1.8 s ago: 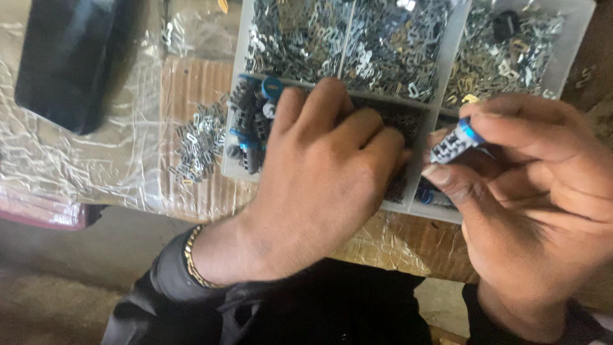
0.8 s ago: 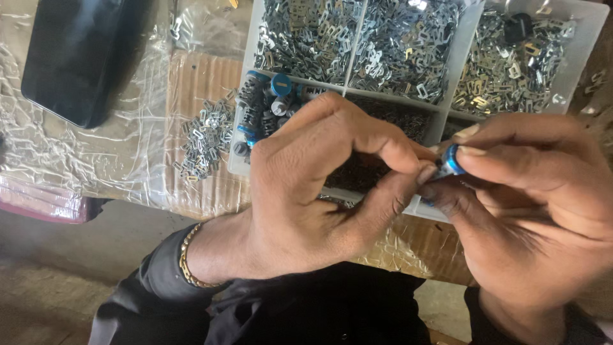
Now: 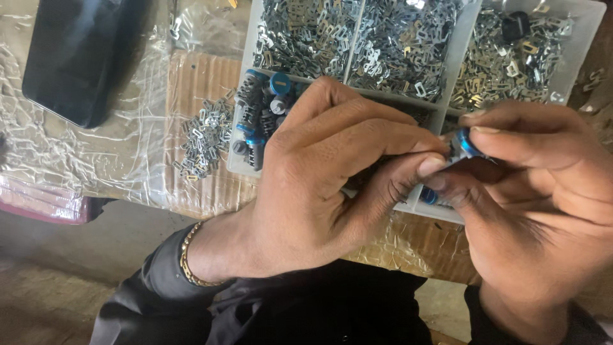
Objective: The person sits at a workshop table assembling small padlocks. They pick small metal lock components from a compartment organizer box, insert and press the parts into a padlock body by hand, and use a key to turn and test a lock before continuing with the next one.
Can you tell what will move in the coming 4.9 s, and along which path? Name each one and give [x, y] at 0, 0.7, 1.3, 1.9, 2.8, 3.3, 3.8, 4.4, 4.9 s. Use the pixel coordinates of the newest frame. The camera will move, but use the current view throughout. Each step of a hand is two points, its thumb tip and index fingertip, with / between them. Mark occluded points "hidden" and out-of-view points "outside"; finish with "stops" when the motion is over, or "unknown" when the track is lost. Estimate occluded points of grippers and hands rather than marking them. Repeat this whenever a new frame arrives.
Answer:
grey lock cylinder with blue cap: [462, 146] [451, 152] [451, 155] [473, 132] [458, 151] [441, 310] [435, 299] [569, 285] [484, 334]
left hand: [432, 165]/[421, 152] [428, 162]/[427, 142] [429, 164]/[418, 149] [408, 146]/[385, 136] [332, 194]/[316, 170] outside outside [446, 273]/[487, 256] [304, 256]/[326, 249]
right hand: [447, 166]/[486, 131] [447, 164]/[487, 132] [441, 167]/[479, 137] [452, 152]/[506, 101] [440, 149]/[484, 107] [428, 326]/[459, 313] [422, 316]/[453, 301] [544, 297]/[609, 294] outside/[515, 334]

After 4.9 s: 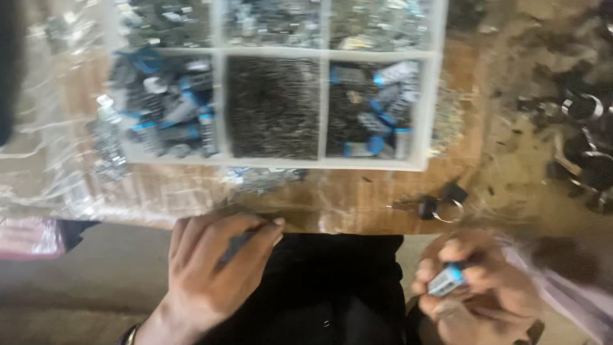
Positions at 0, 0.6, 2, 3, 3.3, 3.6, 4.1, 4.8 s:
grey lock cylinder with blue cap: [446, 280] [270, 281] [317, 251] [270, 281] [257, 290] [264, 278] [297, 273] [323, 278]
left hand: [257, 239]/[272, 227] [203, 203]/[157, 152] [188, 241]/[177, 234] [225, 301]/[223, 289] [229, 303]/[219, 276] [234, 287]/[225, 251] [208, 243]/[208, 234] [297, 297]/[306, 287]
right hand: [433, 307]/[472, 274] [279, 280]/[267, 238] [316, 275]/[327, 239] [264, 292]/[262, 260] [261, 305]/[255, 275] [267, 303]/[264, 264] [299, 294]/[305, 247] [325, 300]/[329, 273]

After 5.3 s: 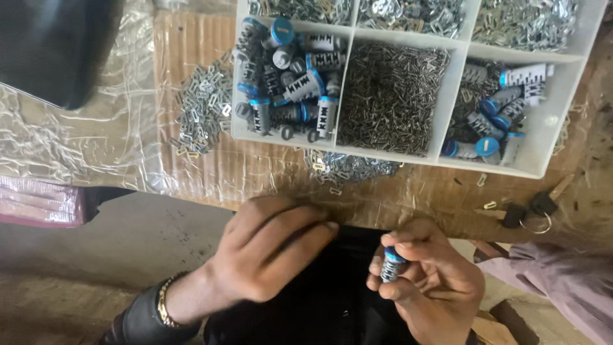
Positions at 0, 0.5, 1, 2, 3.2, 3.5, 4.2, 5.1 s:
grey lock cylinder with blue cap: [391, 265] [384, 260] [377, 270] hidden [354, 278] [394, 265] hidden [371, 296]
pair of black-headed keys on a ring: [531, 212] [531, 212] [531, 212] [531, 212] [531, 212] [531, 212] [531, 212] [325, 304]
left hand: [320, 228]/[327, 216] [364, 283]/[381, 269] [305, 228]/[320, 208] [416, 311]/[435, 290] [342, 287]/[344, 264] [307, 233]/[312, 226] [444, 343]/[454, 290] [364, 314]/[368, 295]
right hand: [388, 287]/[405, 251] [377, 278]/[390, 247] [378, 284]/[385, 249] [404, 305]/[417, 283] [360, 294]/[362, 262] [392, 283]/[405, 246] [421, 323]/[430, 296] [388, 298]/[396, 282]

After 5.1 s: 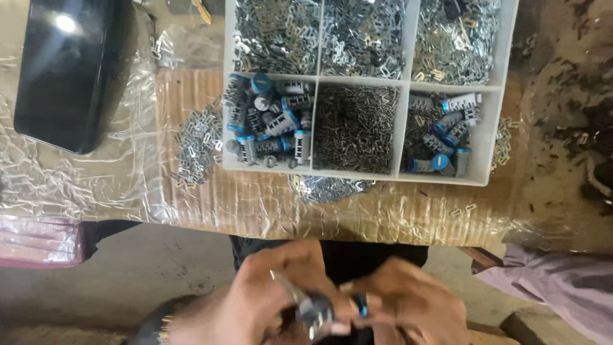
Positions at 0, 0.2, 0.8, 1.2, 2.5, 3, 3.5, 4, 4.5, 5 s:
grey lock cylinder with blue cap: [359, 306] [376, 317] [337, 305] hidden outside stops
pair of black-headed keys on a ring: [312, 310] [327, 339] hidden hidden outside stops
grey lock cylinder with blue cap: hidden hidden hidden hidden [443, 80] [421, 115] [429, 119] [436, 113] [441, 123] [435, 126]
left hand: [350, 319]/[352, 301] [357, 335]/[366, 317] [308, 323]/[318, 307] [355, 323]/[333, 318] [357, 134]/[362, 112] [381, 132]/[388, 112] [385, 146]/[387, 126] [369, 129]/[370, 116] [421, 137]/[409, 123] [405, 140]/[404, 116]
right hand: [378, 307]/[382, 291] [380, 308]/[377, 289] [359, 294]/[351, 290] [380, 300]/[373, 296] [451, 86]/[441, 49] [416, 146]/[429, 97] [421, 141]/[448, 94] [422, 133]/[457, 86] [426, 139]/[456, 109] [420, 138]/[449, 110]

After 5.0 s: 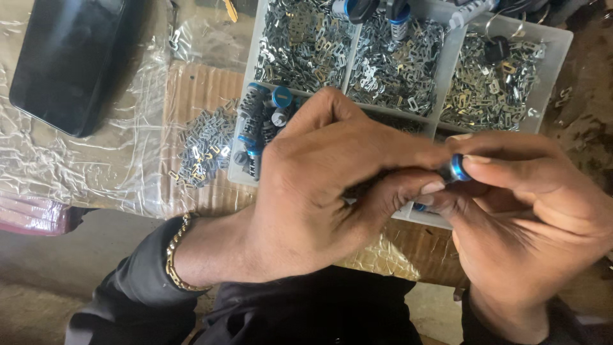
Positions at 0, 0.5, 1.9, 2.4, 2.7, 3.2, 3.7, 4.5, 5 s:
grey lock cylinder with blue cap: [454, 169] [445, 178] [450, 150] [461, 143] [453, 160] [443, 171] [442, 171] [432, 173] [460, 155]
left hand: [423, 183]/[428, 160] [423, 181]/[411, 164] unknown
right hand: [437, 178]/[472, 156] [424, 185]/[461, 164] [430, 166]/[472, 124] [438, 168]/[482, 127] [443, 176]/[482, 132] [446, 178]/[470, 148] [436, 180]/[468, 151] [431, 183]/[455, 158] [447, 175]/[489, 128]

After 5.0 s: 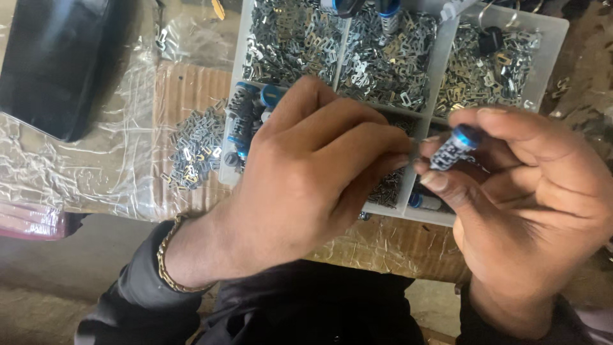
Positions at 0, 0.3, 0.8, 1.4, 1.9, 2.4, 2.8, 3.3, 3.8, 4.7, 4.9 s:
grey lock cylinder with blue cap: [454, 149] [441, 164] [447, 156] [447, 151] [440, 169] [449, 150] [445, 163] [459, 149] [459, 141] [452, 156] [448, 161]
left hand: [398, 161]/[395, 143] [416, 167]/[419, 144] [412, 179]/[381, 149] [416, 173]/[410, 156] [432, 180]/[410, 162] [392, 156]/[375, 147] [408, 174]/[414, 157] [404, 151]/[399, 131] [391, 160]/[383, 145] [404, 173]/[430, 156] [411, 173]/[426, 152]
right hand: [442, 170]/[483, 120] [438, 176]/[473, 144] [436, 174]/[471, 136] [434, 167]/[475, 130] [434, 179]/[465, 150] [430, 171]/[481, 129] [441, 175]/[474, 143] [443, 176]/[493, 133] [439, 162]/[491, 129] [440, 175]/[482, 138] [433, 173]/[481, 142]

